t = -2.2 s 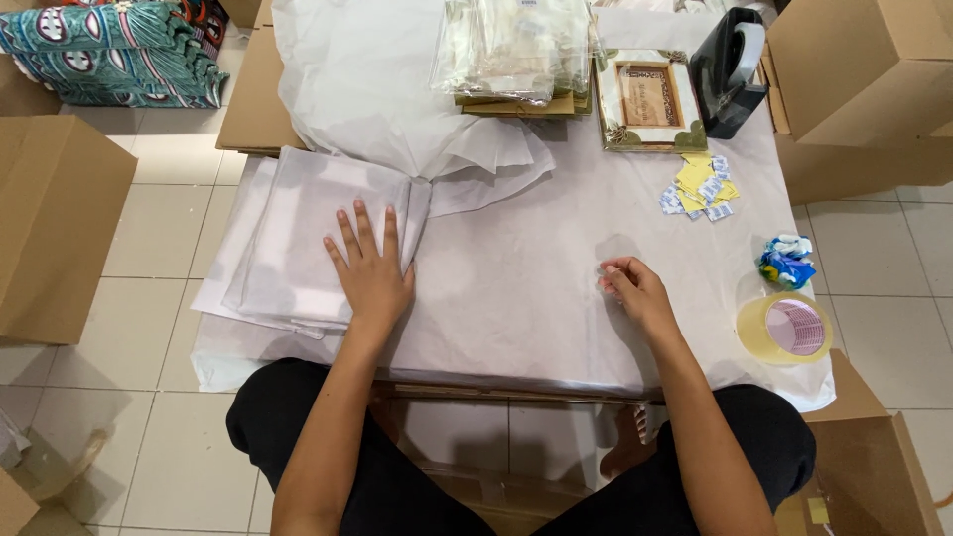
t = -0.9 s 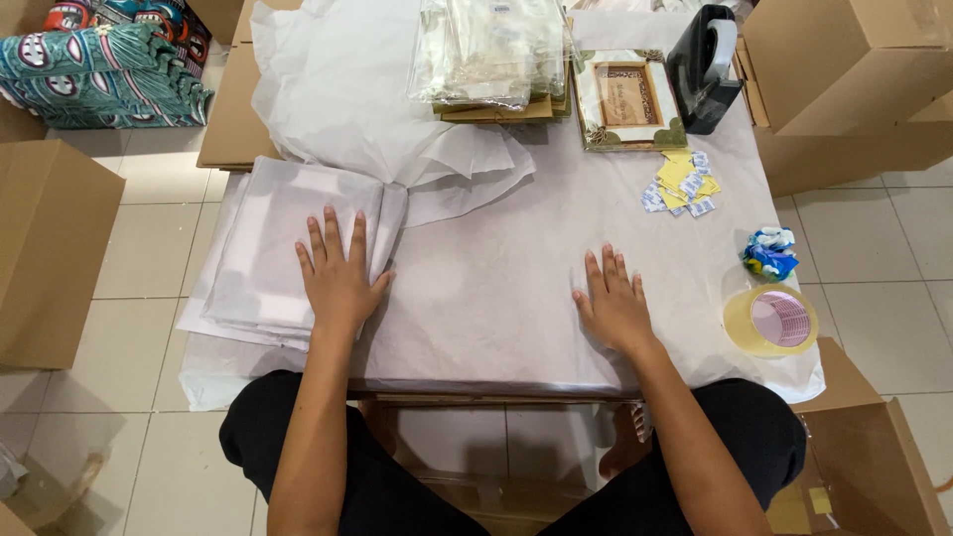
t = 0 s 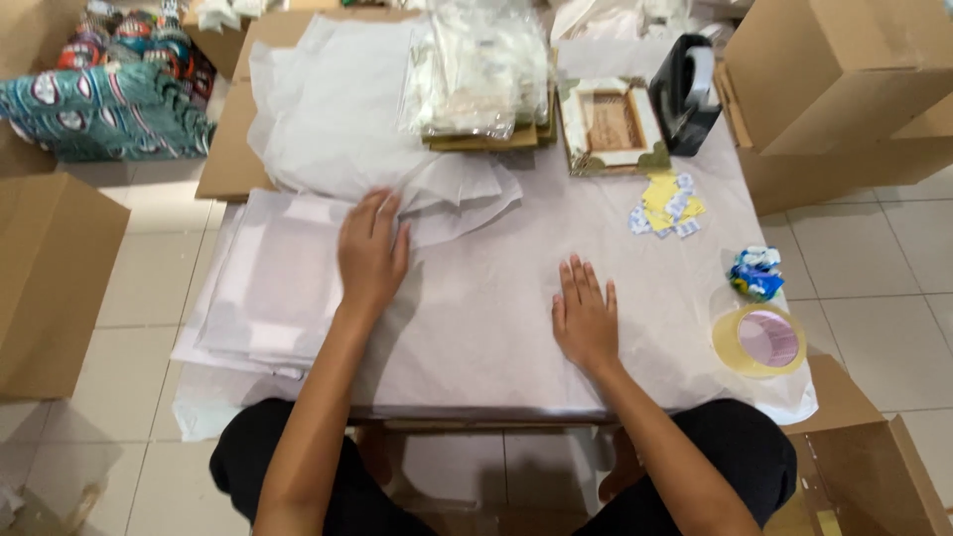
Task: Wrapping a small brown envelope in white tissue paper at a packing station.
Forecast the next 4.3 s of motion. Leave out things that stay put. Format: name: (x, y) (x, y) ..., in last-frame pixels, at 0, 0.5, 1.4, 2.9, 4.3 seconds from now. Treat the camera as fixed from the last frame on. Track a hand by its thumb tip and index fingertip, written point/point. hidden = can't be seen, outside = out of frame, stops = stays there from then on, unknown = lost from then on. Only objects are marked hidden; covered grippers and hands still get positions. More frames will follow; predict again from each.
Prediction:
clear plastic bag with barcode label: (476, 67) (484, 63) (484, 80) (522, 304) (530, 290)
left hand: (407, 222)/(398, 194) (481, 106)/(455, 66) (443, 151)/(447, 147) (481, 342)/(461, 337) (466, 331)/(471, 322)
right hand: (558, 296)/(562, 266) (556, 298)/(562, 265) (557, 295)/(562, 266) (569, 309)/(591, 270) (580, 299)/(602, 266)

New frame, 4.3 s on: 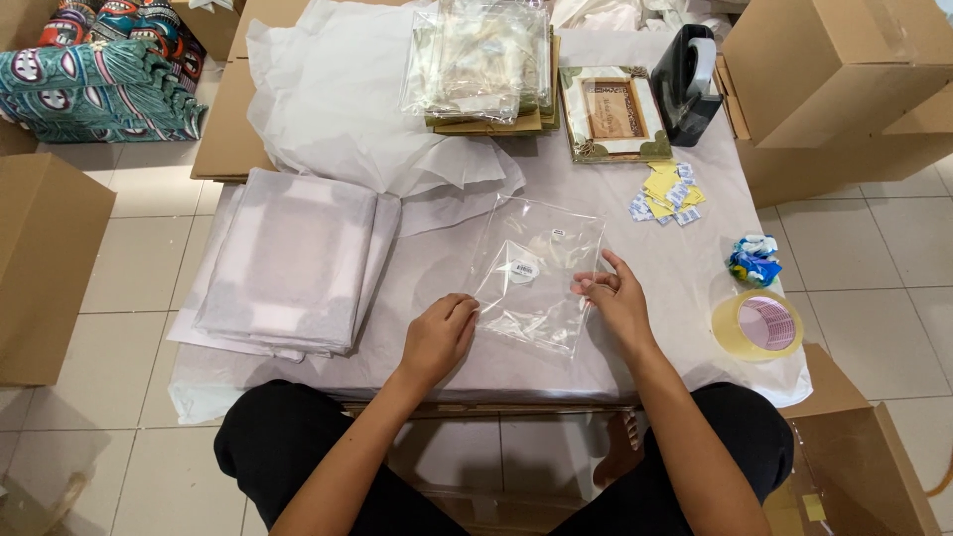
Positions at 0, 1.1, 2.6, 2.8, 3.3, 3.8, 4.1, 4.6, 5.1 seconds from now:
clear plastic bag with barcode label: (536, 275) (538, 270) (476, 53) stops
white tissue paper sheet: (344, 91) (344, 91) (344, 91) (344, 91) (337, 95) (341, 96) (344, 109) (326, 123) (294, 145)
left hand: (472, 317)/(476, 307) (492, 321)/(495, 280) (459, 108)/(425, 51) (443, 134)/(440, 99) (435, 167)/(450, 152) (434, 175)/(444, 164) (431, 211)/(441, 199) (412, 190)/(403, 185) (368, 210)/(364, 214)
right hand: (585, 285)/(606, 252) (603, 266)/(609, 243) (632, 255)/(632, 242) (632, 254)/(631, 241) (631, 255)/(629, 241) (628, 253)/(626, 239) (626, 252)/(621, 240) (623, 255)/(620, 242) (617, 257)/(615, 243)

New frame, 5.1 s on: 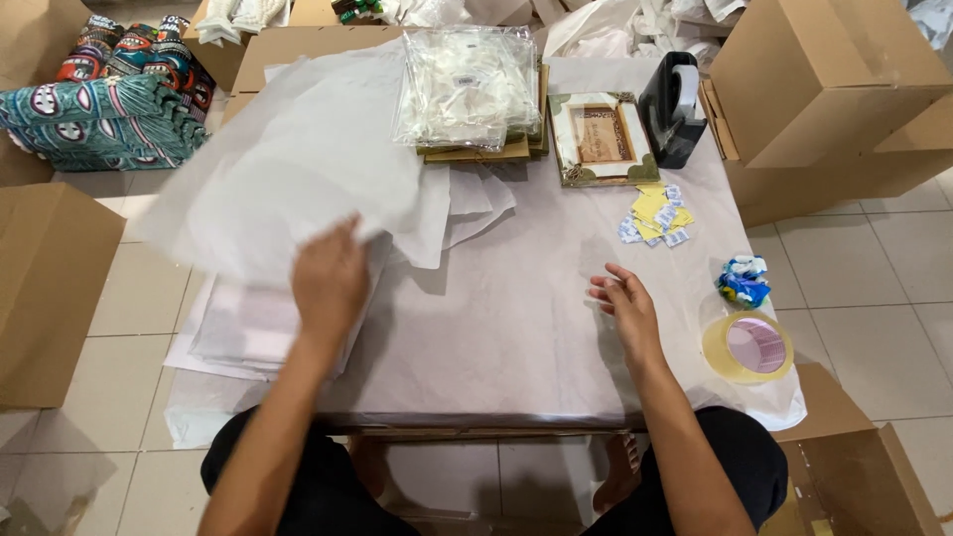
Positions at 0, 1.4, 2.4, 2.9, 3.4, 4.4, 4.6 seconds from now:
white tissue paper sheet: (290, 176) (536, 322) (532, 315) stops
left hand: (360, 239)/(356, 243) (415, 313)/(416, 282) (402, 281)/(391, 249) unknown
right hand: (609, 281)/(608, 267) (636, 310)/(629, 282) (630, 312)/(622, 281) (627, 310)/(618, 275) (620, 307)/(617, 272) (619, 301)/(624, 269) (625, 297)/(627, 263)

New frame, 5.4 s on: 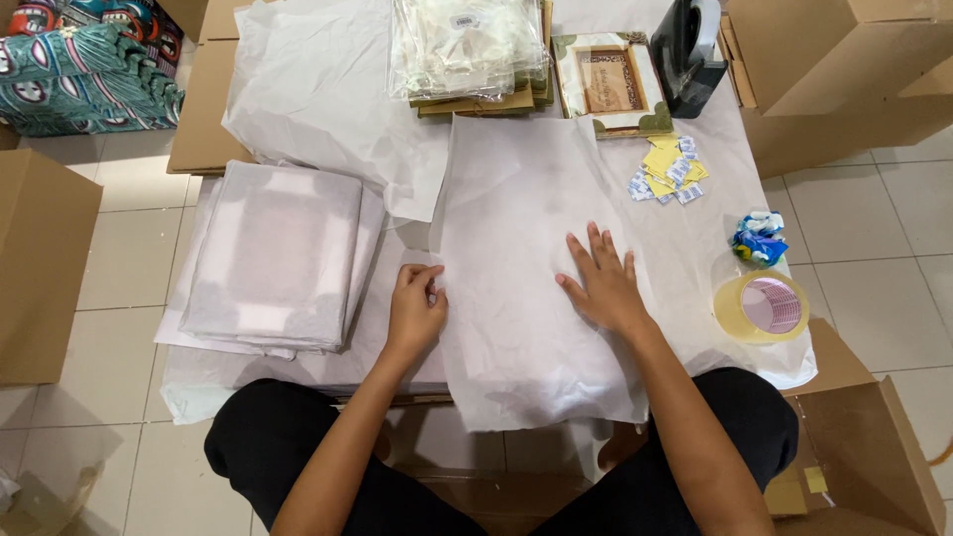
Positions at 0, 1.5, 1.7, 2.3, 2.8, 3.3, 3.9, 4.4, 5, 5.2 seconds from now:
plastic-wrapped photo frame with brown back: (610, 83) (610, 83) (610, 83) (616, 73) (641, 65) (609, 160) (557, 219) (550, 252) (537, 263) (542, 263)
left hand: (440, 292)/(440, 272) (503, 335)/(490, 282) (504, 333)/(491, 281) (506, 332)/(493, 282) (507, 335)/(495, 283) (507, 333)/(494, 280) (508, 335)/(492, 280) (510, 337)/(491, 279) (512, 335)/(488, 284) (508, 339)/(480, 285)
right hand: (557, 274)/(570, 239) (626, 172)/(637, 156) (617, 139)/(631, 129) (623, 110)/(634, 106) (660, 75)/(682, 100) (651, 222)/(657, 213) (619, 248)/(630, 223) (616, 251)/(624, 227) (603, 272)/(610, 237) (603, 272)/(614, 232)

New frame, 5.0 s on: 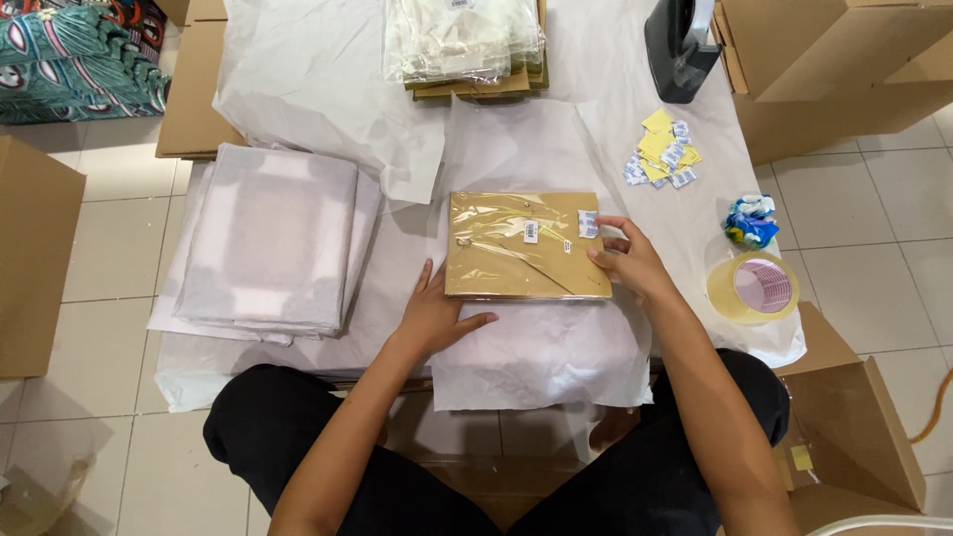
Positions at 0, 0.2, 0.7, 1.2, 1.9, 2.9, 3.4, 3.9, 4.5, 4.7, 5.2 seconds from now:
left hand: (502, 317)/(479, 268) (499, 320)/(471, 268) (457, 321)/(438, 264) (445, 288)/(416, 258) (435, 279)/(429, 282) (458, 285)/(453, 286) (467, 279)/(464, 287) (467, 286)/(468, 259) (468, 288)/(469, 258) (468, 288)/(470, 256) (471, 303)/(465, 299)
right hand: (592, 254)/(598, 220) (592, 255)/(602, 216) (587, 257)/(608, 210) (595, 256)/(601, 222) (584, 275)/(597, 233) (578, 277)/(588, 235) (587, 268)/(593, 230) (611, 257)/(631, 247) (595, 260)/(607, 252) (589, 263)/(596, 257) (602, 281)/(596, 260)

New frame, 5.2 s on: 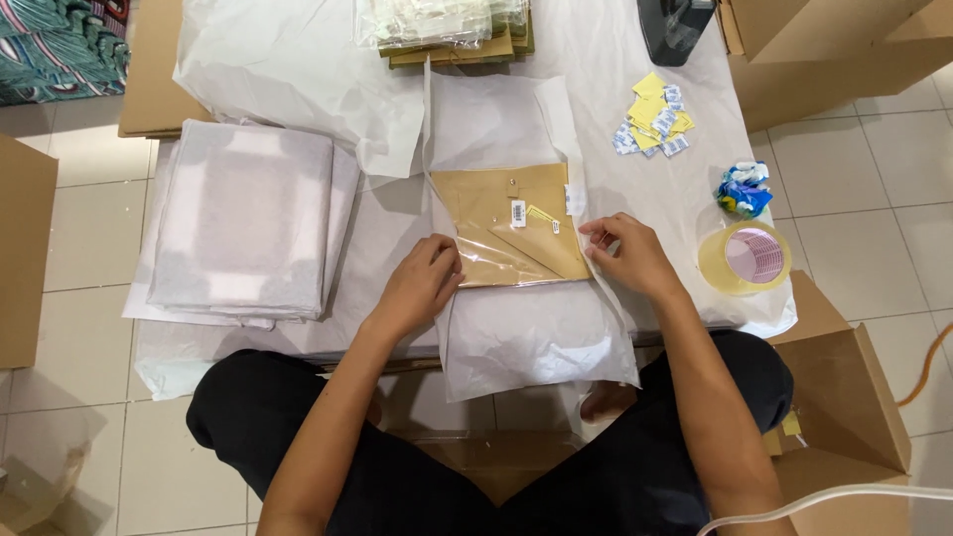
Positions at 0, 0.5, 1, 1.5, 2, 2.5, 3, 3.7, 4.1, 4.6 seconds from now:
white tissue paper sheet: (517, 234) (517, 233) (520, 235) (519, 232) (518, 228) (515, 210) stops
left hand: (460, 279)/(453, 275) (449, 301)/(446, 300) (436, 303)/(442, 301) (443, 356)/(443, 311) (450, 337)/(446, 311) (446, 303)/(449, 298) (450, 298)/(446, 290) (456, 279)/(451, 281) (443, 258)/(444, 266) (438, 243)/(444, 253)
right hand: (593, 253)/(587, 231) (593, 279)/(593, 269) (609, 296)/(593, 290) (600, 351)/(586, 295) (604, 329)/(584, 294) (610, 291)/(595, 276) (609, 294)/(590, 277) (601, 262)/(605, 245) (598, 256)/(596, 248) (596, 236)/(606, 236)

